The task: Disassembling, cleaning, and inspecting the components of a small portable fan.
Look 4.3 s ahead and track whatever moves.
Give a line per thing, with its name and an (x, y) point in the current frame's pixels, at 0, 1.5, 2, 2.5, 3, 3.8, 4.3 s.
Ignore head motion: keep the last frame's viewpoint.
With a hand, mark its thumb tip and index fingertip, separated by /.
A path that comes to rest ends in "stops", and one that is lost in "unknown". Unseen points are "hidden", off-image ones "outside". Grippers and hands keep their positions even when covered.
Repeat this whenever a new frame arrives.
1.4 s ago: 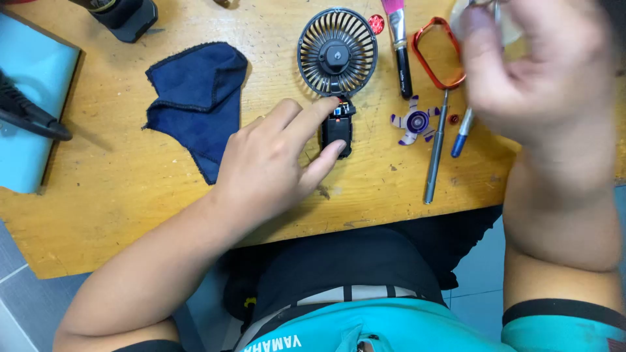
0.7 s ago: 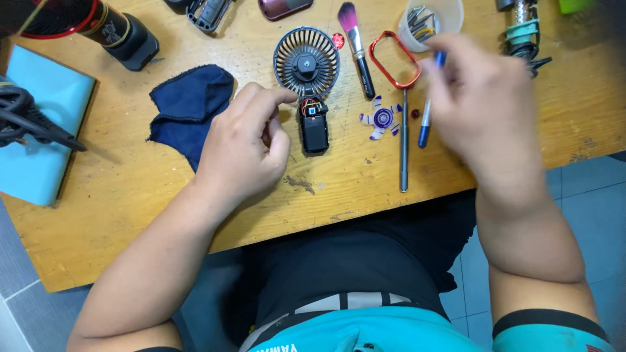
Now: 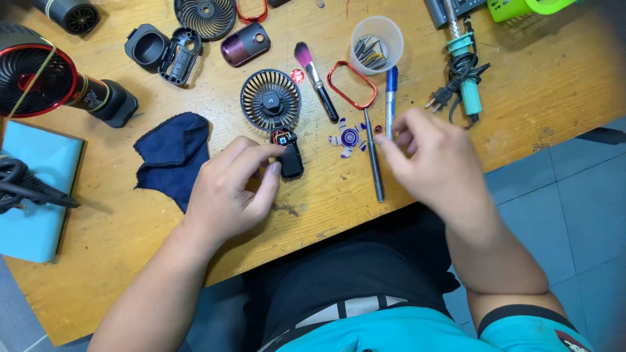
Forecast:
left hand: (273, 167)/(279, 152) (307, 202)/(310, 176) (281, 187)/(283, 177) (256, 193)/(256, 188) (219, 220)/(227, 215) (249, 179)/(247, 176) (243, 154)/(249, 146)
right hand: (383, 138)/(398, 136) (472, 16)/(462, 17) (422, 18)/outside (406, 72)/(394, 51) (412, 84)/(392, 58) (409, 95)/(395, 73) (389, 86)/(395, 67)

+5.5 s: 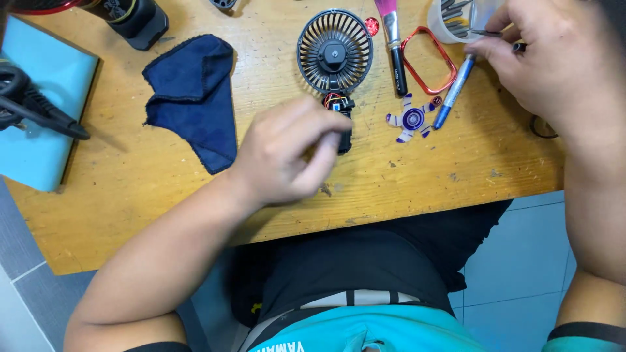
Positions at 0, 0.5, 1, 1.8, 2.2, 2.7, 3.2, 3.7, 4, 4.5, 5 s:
gray precision screwdriver: hidden hidden hidden (393, 176) (385, 175) (376, 173) (376, 174) (376, 175) (417, 132) outside hidden
small metal screwdriver bit: (486, 33) (482, 34) (377, 177) (371, 181) hidden hidden hidden hidden (337, 118) hidden hidden
left hand: (328, 132)/(344, 126) (362, 184)/(364, 181) (368, 186)/(362, 168) (361, 185)/(356, 177) (355, 185)/(356, 172) (349, 188)/(360, 170) (345, 190)/(359, 171) (348, 179)/(359, 165) (333, 124)/(333, 118) outside outside
right hand: (479, 39)/(494, 28) (474, 35)/(501, 30) (387, 185)/(382, 171) (375, 182)/(381, 127) (363, 183)/(357, 127) (365, 180)/(363, 123) (361, 182)/(354, 137) (361, 193)/(355, 140) (493, 167)/(468, 169) outside unknown

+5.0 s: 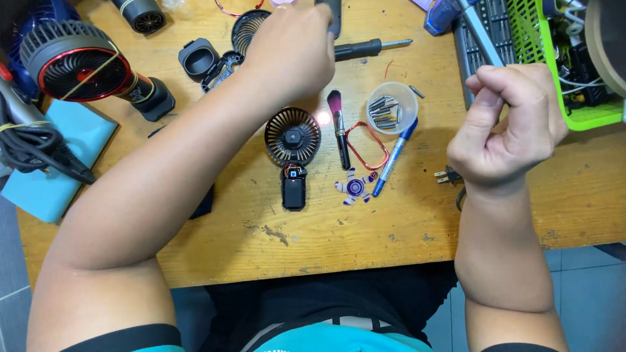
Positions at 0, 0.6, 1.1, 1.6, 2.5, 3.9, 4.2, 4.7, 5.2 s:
gray precision screwdriver: (484, 41) (483, 48) (463, 86) (396, 136) (383, 184) (364, 219) (365, 226) (375, 211) (395, 186)
small metal screwdriver bit: hidden hidden hidden (359, 115) (324, 171) (306, 204) (305, 208) (321, 199) (340, 178)
tiny silver screw: hidden hidden hidden hidden (316, 170) hidden hidden (312, 198) (332, 176)
left hand: (323, 35)/(318, 30) (338, 45)/(332, 33) (323, 89)/(329, 87) (300, 162)/(308, 152) (286, 193)/(288, 164) (291, 205)/(304, 198) (289, 207)/(303, 205) (310, 241)/(320, 235) (297, 211)/(293, 187)
right hand: (489, 83)/(481, 70) (486, 84)/(479, 70) (472, 108)/(468, 95) (402, 147)/(400, 136) (406, 193)/(404, 180) (381, 229)/(382, 214) (380, 241)/(381, 223) (399, 222)/(399, 205) (406, 207)/(409, 193)

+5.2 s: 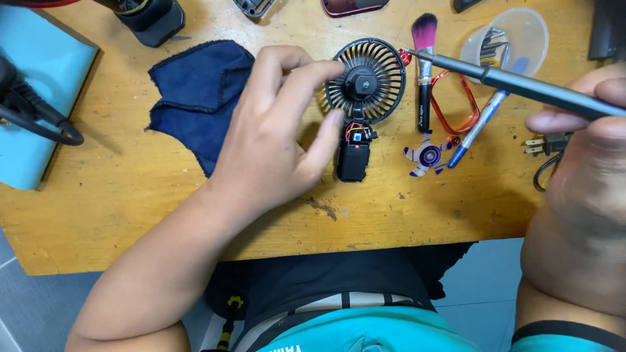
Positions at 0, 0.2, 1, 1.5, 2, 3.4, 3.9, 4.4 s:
gray precision screwdriver: (533, 90) (532, 95) (468, 128) (464, 128) (462, 128) (442, 109) (437, 117) (441, 121)
small metal screwdriver bit: (422, 55) (412, 71) (388, 94) (387, 99) (387, 100) hidden hidden hidden
small black fan body with grille: (362, 105) (362, 105) (369, 108) (369, 112) (370, 113) (375, 127) (375, 132) (374, 144)
tiny silver screw: (406, 50) (400, 67) hidden hidden hidden hidden hidden hidden
left hand: (333, 110)/(336, 65) (362, 154)/(358, 59) (365, 175)/(374, 96) (364, 176)/(374, 97) (363, 179)/(375, 99) (360, 184)/(375, 108) (363, 186)/(374, 108) (366, 190)/(374, 110)
right hand: (553, 138)/(551, 105) (566, 140)/(555, 105) (458, 143)/(489, 121) (448, 133)/(478, 119) (439, 136)/(475, 118) (435, 125)/(453, 68) (402, 125)/(430, 105) (421, 133)/(458, 116)

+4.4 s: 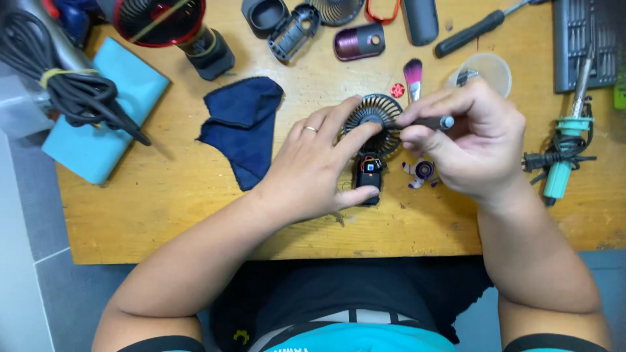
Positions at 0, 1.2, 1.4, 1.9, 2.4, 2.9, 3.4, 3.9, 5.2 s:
left hand: (369, 192)/(374, 122) (369, 189)/(374, 120) (369, 189)/(374, 121) (364, 188)/(369, 121) (361, 191)/(370, 124) (361, 193)/(368, 127) (361, 198)/(364, 121) (361, 196)/(364, 121) (363, 198)/(354, 154)
right hand: (409, 133)/(435, 119) (415, 129)/(430, 103) (418, 126)/(423, 109) (401, 128)/(415, 117) (392, 141)/(406, 118) (391, 137)/(411, 120) (398, 131)/(404, 107) (390, 136)/(412, 122) (399, 136)/(420, 122)

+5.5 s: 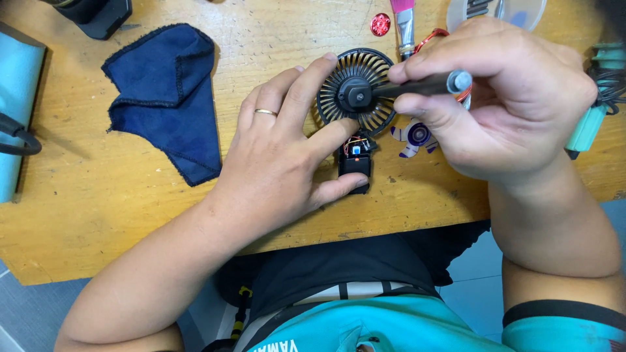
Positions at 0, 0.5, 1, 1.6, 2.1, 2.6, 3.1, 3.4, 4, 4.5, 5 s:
gray precision screwdriver: (424, 87) (427, 94) (429, 104) (490, 90) (466, 104) (426, 127) (483, 110) (478, 151) (488, 135) (489, 116) (484, 102)
small metal screwdriver bit: hidden hidden hidden (379, 129) (369, 139) (365, 139) (377, 129) (362, 134) (369, 132) (368, 130) (363, 122)
tiny silver screw: hidden hidden hidden hidden hidden hidden (368, 131) (350, 132) (351, 134) (356, 131) (347, 125)
left hand: (358, 176)/(350, 124) (356, 178)/(349, 122) (358, 180)/(348, 123) (359, 178)/(343, 119) (360, 183)/(342, 121) (358, 184)/(344, 116) (371, 169)/(348, 116) (345, 153)/(363, 122) (346, 151)/(364, 128) (351, 146)/(365, 127) (344, 141)/(355, 118)
right hand: (389, 92)/(418, 66) (393, 110)/(436, 68) (382, 123)/(420, 90) (416, 109)/(454, 72) (424, 117)/(452, 76) (392, 134)/(411, 111) (484, 135)/(484, 87) (560, 204)/(539, 133) (574, 196)/(559, 129) (562, 163)/(553, 93) (551, 156)/(548, 87)

